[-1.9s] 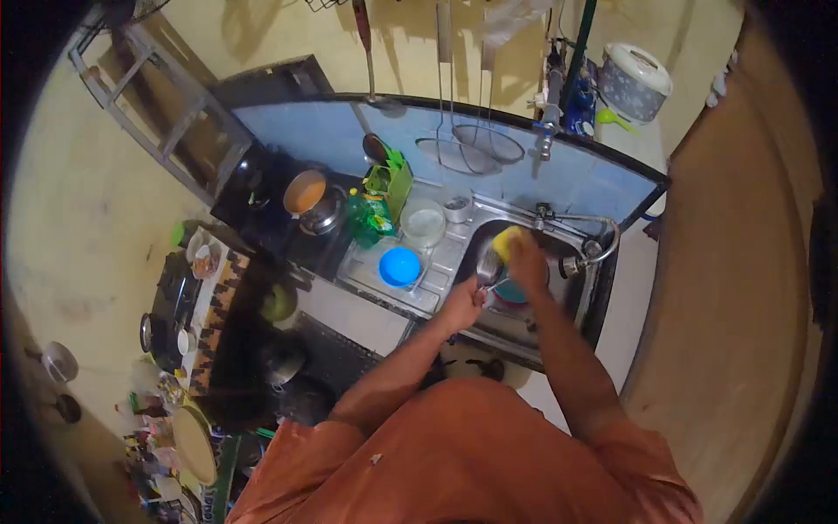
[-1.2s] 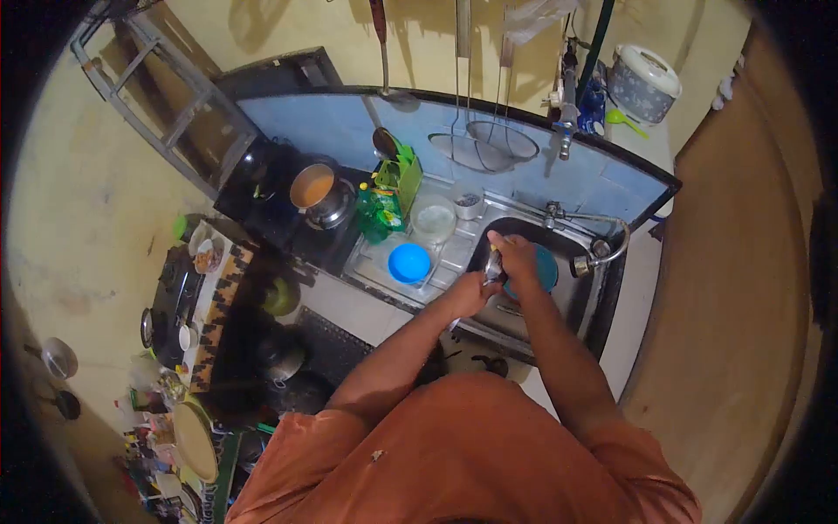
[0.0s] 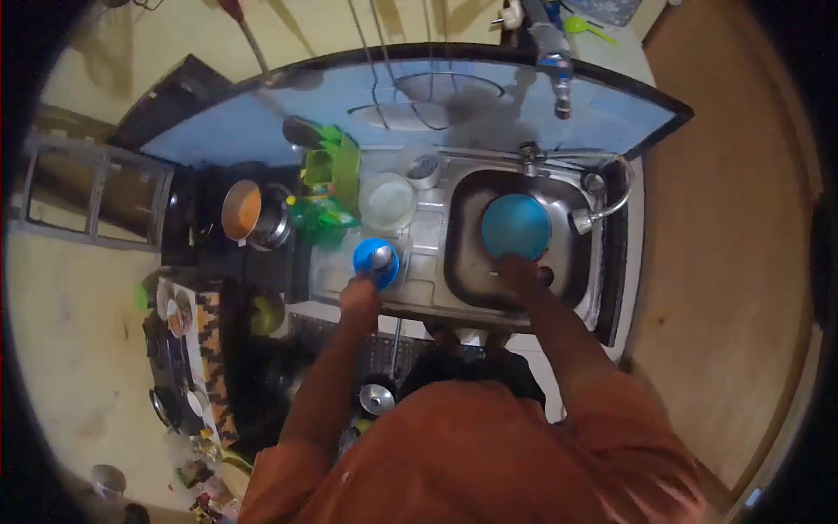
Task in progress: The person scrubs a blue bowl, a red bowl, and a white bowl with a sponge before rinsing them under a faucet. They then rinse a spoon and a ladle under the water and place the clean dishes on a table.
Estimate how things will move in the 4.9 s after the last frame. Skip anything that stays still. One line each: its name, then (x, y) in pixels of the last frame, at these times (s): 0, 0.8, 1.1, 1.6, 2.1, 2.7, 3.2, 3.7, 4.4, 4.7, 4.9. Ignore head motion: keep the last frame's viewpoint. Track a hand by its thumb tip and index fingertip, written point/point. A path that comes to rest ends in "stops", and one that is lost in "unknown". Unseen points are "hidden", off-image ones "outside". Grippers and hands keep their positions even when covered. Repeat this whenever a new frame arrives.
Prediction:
bunch of metal spoons: (376, 266) (377, 264) (375, 264) (376, 266) (390, 276) stops
cream-colored spoon: hidden hidden (387, 322) (396, 348) (422, 343) (399, 333) (398, 297) (398, 278) (397, 279) (397, 281) (391, 271)
left hand: (372, 287)/(370, 278) (372, 282)/(369, 281) (371, 280)/(369, 280) (375, 284)/(372, 274) (371, 291)/(368, 290) (388, 311)/(391, 316) (383, 275)/(376, 274) (398, 275)/(391, 261) (398, 263)/(384, 263) (398, 264)/(385, 266) (420, 262)/(408, 257)
right hand: (502, 267)/(504, 258) (475, 286)/(476, 276) (385, 334)/(381, 316) (378, 329)/(377, 321) (398, 330)/(407, 330) (399, 329)/(406, 327) (448, 320)/(438, 309) (534, 243)/(548, 235) (546, 245)/(552, 244) (541, 244)/(546, 239) (538, 245)/(540, 245)

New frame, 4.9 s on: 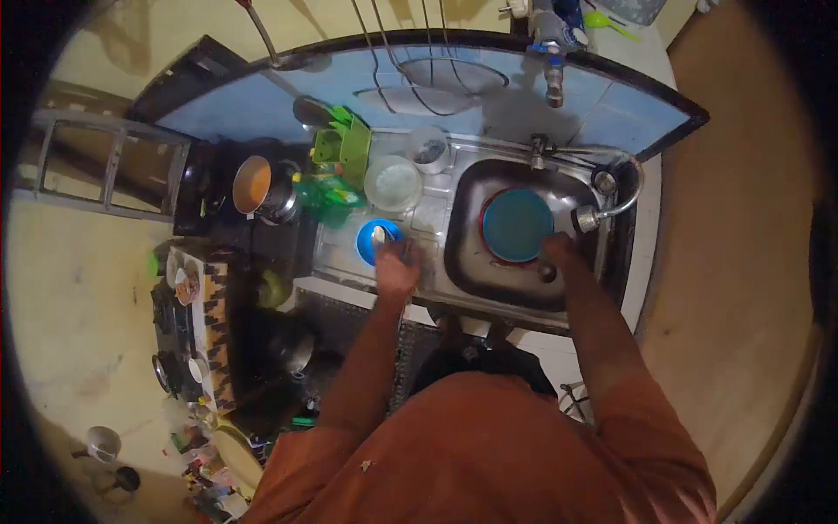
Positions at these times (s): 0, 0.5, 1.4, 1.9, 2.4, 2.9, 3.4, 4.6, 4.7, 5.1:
yellow sponge: hidden hidden hidden hidden hidden hidden hidden (386, 187) (386, 187) (361, 168)
large blue bowl: (517, 225) (523, 241) (501, 219) (512, 239) (510, 248) (508, 251) (508, 245) (366, 273) (366, 268) (371, 245)
white bowl: hidden hidden (492, 181) (467, 219) hidden hidden hidden (523, 249) stops
left hand: (418, 246)/(408, 241) (507, 295)/(507, 287) (476, 226)/(453, 190) (473, 227)/(462, 229) (473, 245)/(465, 241) (472, 250)/(463, 245) (468, 239)/(461, 234) (330, 283)/(345, 275) (327, 276)/(343, 270) (324, 256)/(353, 247)
right hand: (544, 241)/(546, 241) (541, 235)/(544, 235) (543, 210)/(544, 203) (544, 228)/(551, 218) (548, 228)/(550, 216) (546, 230)/(546, 220) (549, 222)/(550, 216) (386, 189)/(384, 177) (387, 190)/(385, 178) (358, 179)/(366, 174)

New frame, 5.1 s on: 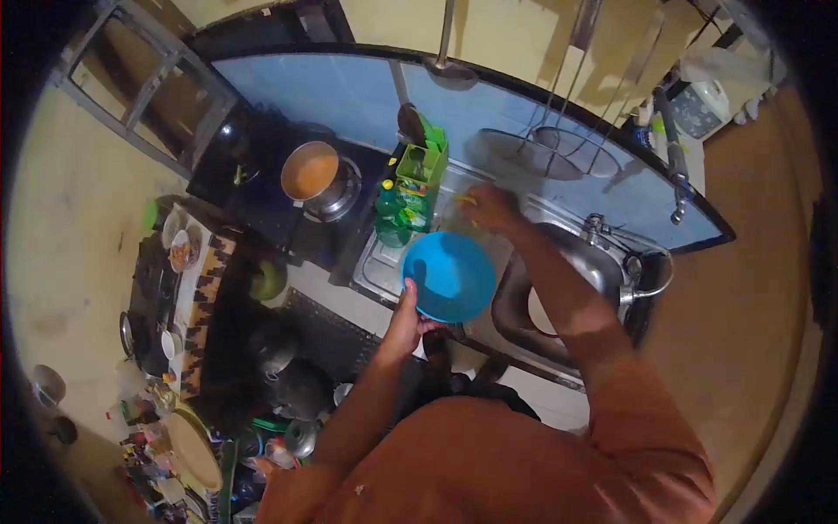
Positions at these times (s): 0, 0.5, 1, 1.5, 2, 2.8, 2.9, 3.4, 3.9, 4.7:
yellow sponge: (467, 202) (531, 258) (587, 256) (551, 280) (540, 264) (537, 265) (537, 266) (535, 266) (526, 308) (533, 278)
large blue bowl: (448, 276) (531, 279) (551, 288) (545, 287) (559, 288) (556, 300) (557, 295) (561, 299) (557, 301) (559, 310)
left hand: (409, 277)/(428, 274) (490, 278)/(502, 274) (552, 295)/(519, 258) (506, 297)/(505, 278) (516, 292)/(519, 274) (514, 297)/(524, 286) (514, 297)/(523, 285) (516, 299)/(527, 288) (515, 296)/(533, 291) (519, 306)/(520, 297)
right hand: (463, 211)/(468, 208) (521, 259)/(522, 247) (581, 256)/(579, 251) (551, 281)/(551, 272) (540, 264)/(541, 258) (546, 283)/(548, 275) (541, 262)/(545, 251) (536, 280)/(535, 260) (525, 319)/(527, 294) (535, 297)/(538, 275)

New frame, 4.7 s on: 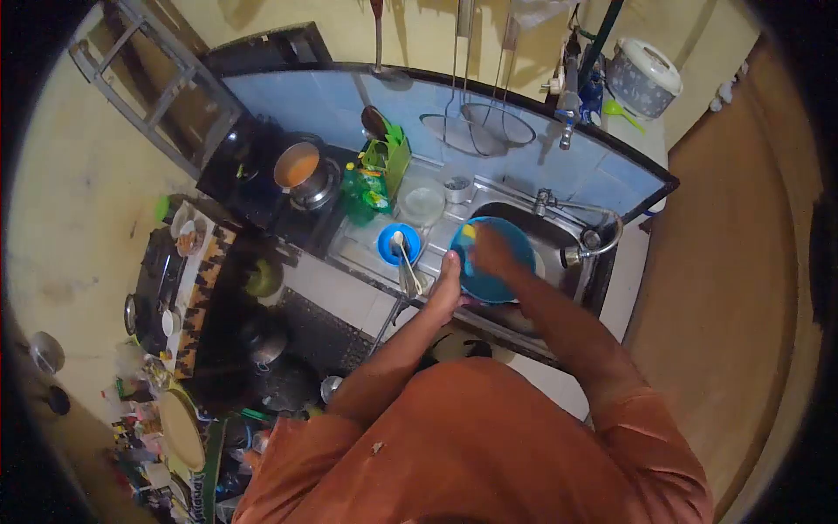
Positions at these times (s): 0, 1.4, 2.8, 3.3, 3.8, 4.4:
yellow sponge: (467, 233) (437, 284) (454, 271) (441, 273) hidden hidden
large blue bowl: (492, 259) (463, 271) (456, 265) (417, 251) (400, 240) (402, 240)
left hand: (448, 251)/(458, 252) (423, 249)/(440, 259) (416, 247)/(422, 247) (380, 241)/(387, 238) (376, 243)/(377, 242) (377, 252)/(354, 242)
right hand: (470, 249)/(473, 231) (444, 276)/(437, 273) (455, 282)/(451, 271) (446, 281)/(440, 273) (496, 298)/(507, 280) (502, 298)/(505, 300)

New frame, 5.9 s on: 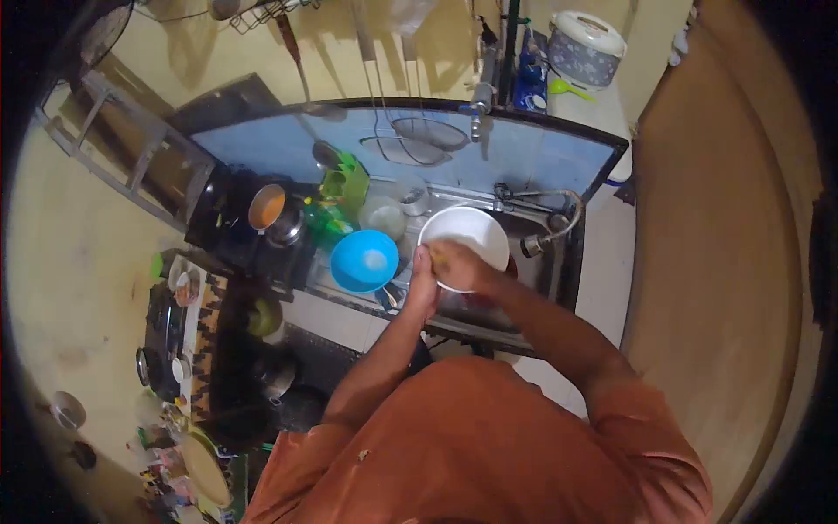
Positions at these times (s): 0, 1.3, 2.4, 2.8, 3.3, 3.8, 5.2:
yellow sponge: (439, 259) (441, 239) (436, 265) (424, 268) (445, 270) (446, 255) (390, 266)
white bowl: (463, 248) (468, 248) (458, 250) (449, 249) (445, 257) (455, 256) (417, 251)
left hand: (422, 246)/(429, 244) (425, 239)/(431, 234) (411, 244)/(422, 237) (407, 247)/(419, 241) (402, 250)/(412, 244) (416, 246)/(419, 238) (372, 247)/(384, 241)
right hand: (434, 259)/(432, 246) (438, 240)/(440, 233) (431, 273)/(429, 251) (419, 272)/(415, 256) (452, 270)/(443, 260) (450, 262)/(445, 250) (383, 268)/(386, 260)

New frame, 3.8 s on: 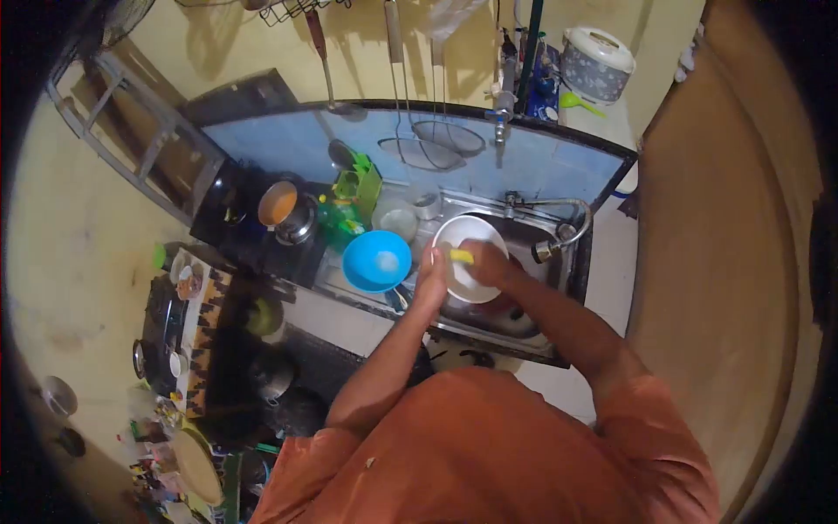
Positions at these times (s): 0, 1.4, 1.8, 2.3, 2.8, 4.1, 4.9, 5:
yellow sponge: (461, 257) (406, 265) (443, 260) (477, 304) hidden (461, 278) (470, 236) (463, 225)
white bowl: (470, 258) (434, 252) (373, 247) (371, 261) stops
red bowl: (498, 293) (498, 293) (498, 293) (493, 276) (494, 272) (469, 237) stops
left hand: (434, 246)/(436, 239) (390, 245)/(400, 240) (335, 240)/(339, 236) (346, 250)/(345, 255) (346, 268)/(339, 267) (457, 249)/(439, 233) (423, 247)/(424, 234) (424, 244)/(427, 234)
right hand: (464, 264)/(460, 252) (399, 266)/(402, 259) (434, 267)/(444, 260) (477, 311)/(481, 306) (480, 301)/(479, 301) (463, 284)/(464, 273) (462, 236)/(464, 227) (458, 229)/(461, 219)

